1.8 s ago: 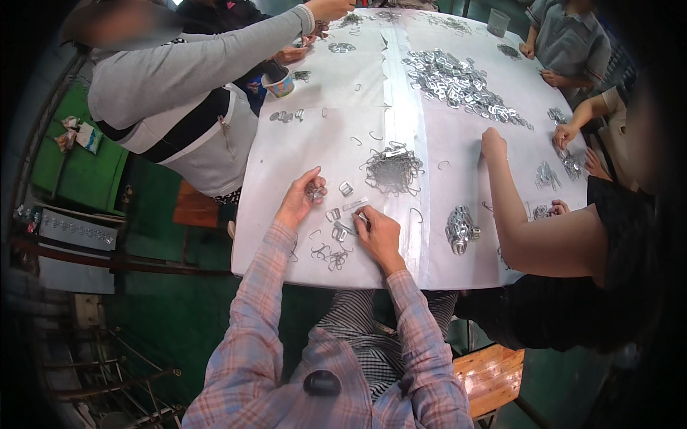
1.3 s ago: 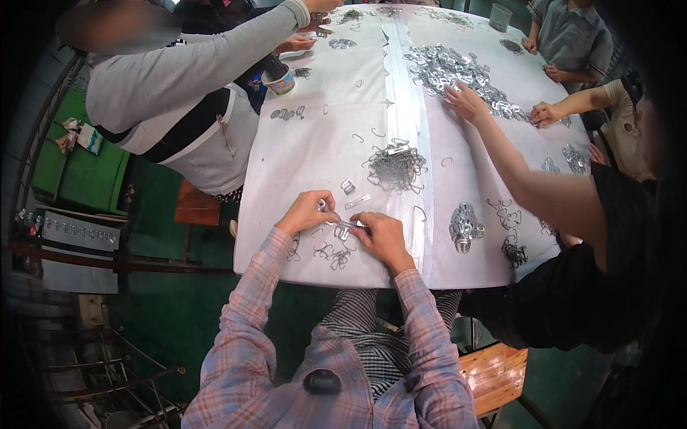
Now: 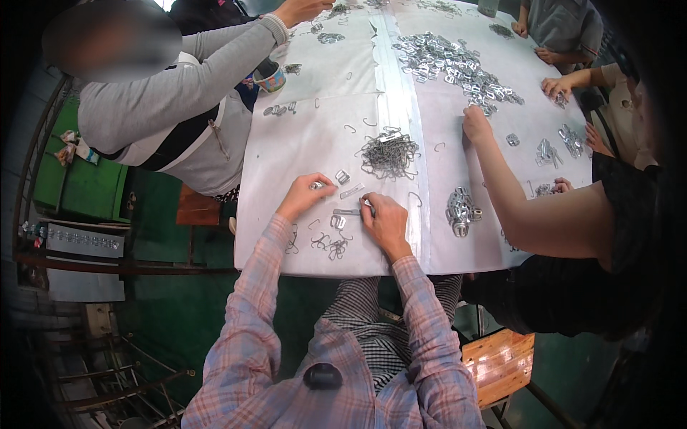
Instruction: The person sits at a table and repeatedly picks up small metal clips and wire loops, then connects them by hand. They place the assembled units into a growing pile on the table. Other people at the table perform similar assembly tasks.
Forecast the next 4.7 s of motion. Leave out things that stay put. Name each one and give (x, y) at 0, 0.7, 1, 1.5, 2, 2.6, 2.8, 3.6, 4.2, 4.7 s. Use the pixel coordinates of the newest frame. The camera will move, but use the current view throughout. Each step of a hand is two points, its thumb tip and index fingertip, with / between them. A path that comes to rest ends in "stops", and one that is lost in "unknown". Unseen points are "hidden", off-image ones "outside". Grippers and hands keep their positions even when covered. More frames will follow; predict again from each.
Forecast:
bunch of silver metal buckles: (318, 186) (320, 187) (320, 188) (310, 198) (326, 210) (326, 158) (388, 109) (411, 99) stops
square silver metal buckle: (338, 222) (338, 222) (338, 222) (338, 222) (339, 216) (342, 156) hidden hidden hidden hidden
flat silver metal strip: (346, 212) (346, 212) (347, 213) (358, 200) (351, 190) hidden hidden hidden hidden (426, 107)
flat silver metal strip: (352, 191) (352, 191) (352, 191) (352, 191) (347, 188) hidden hidden hidden hidden (424, 108)
left hand: (333, 188)/(329, 187) (352, 184)/(341, 176) (329, 170)/(333, 167) (327, 204)/(327, 200) (337, 221)/(331, 212) (341, 167)/(332, 168) (397, 118)/(387, 117) (326, 140)/(324, 124) stops
right hand: (365, 204)/(369, 203) (360, 207)/(365, 196) (353, 219)/(355, 209) (366, 206)/(370, 202) (362, 191)/(361, 188) (360, 213)/(365, 216) (359, 215)/(361, 212) (435, 73)/(437, 78) (432, 85)/(443, 89) (430, 118)/(437, 119)

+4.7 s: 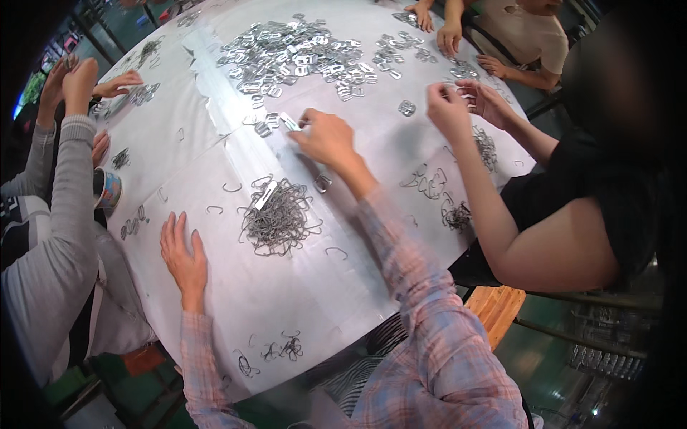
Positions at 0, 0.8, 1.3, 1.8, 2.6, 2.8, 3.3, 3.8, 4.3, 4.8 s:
slotted silver metal strip: (265, 195) (265, 195) hidden hidden hidden (262, 182) (331, 159) (362, 156) stops
flat silver metal strip: hidden hidden hidden hidden (320, 217) (329, 215) (364, 158) (375, 154) stops
square silver metal buckle: (323, 181) (323, 181) (323, 181) (323, 181) (323, 181) (323, 181) (323, 181) (310, 236) (317, 276) (318, 291)
left hand: (195, 234)/(182, 214) (210, 250)/(206, 230) (267, 199)/(266, 192) (265, 185)/(260, 177) (254, 189)/(252, 184) (259, 192)/(259, 187) (328, 163)/(319, 160) (313, 252)/(306, 238) (312, 285)/(309, 278) (317, 304)/(317, 291)
right hand: (300, 134)/(308, 128) (330, 328)/(319, 317) (340, 279)/(329, 271) (352, 254)/(344, 247) (331, 210)/(320, 205) (339, 211)/(330, 206) (371, 159)/(365, 152) (406, 236)/(404, 227) (399, 197)/(400, 196) (373, 274)/(374, 274)

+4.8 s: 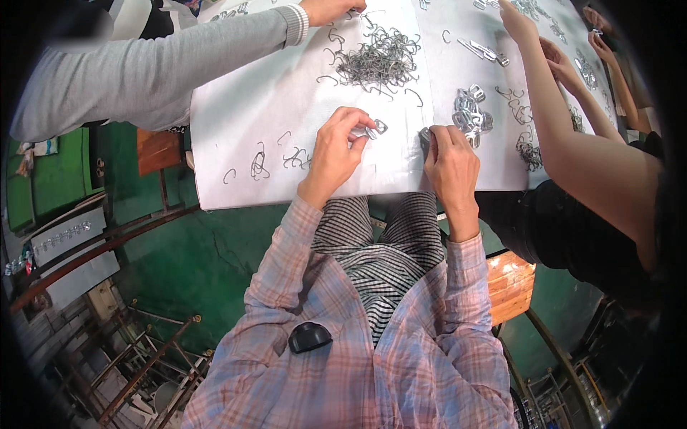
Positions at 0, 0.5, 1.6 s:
square silver metal buckle: (426, 134) (404, 132) (378, 141)
right hand: (435, 141)/(436, 140) (403, 136)/(409, 142) (382, 152)/(386, 147)

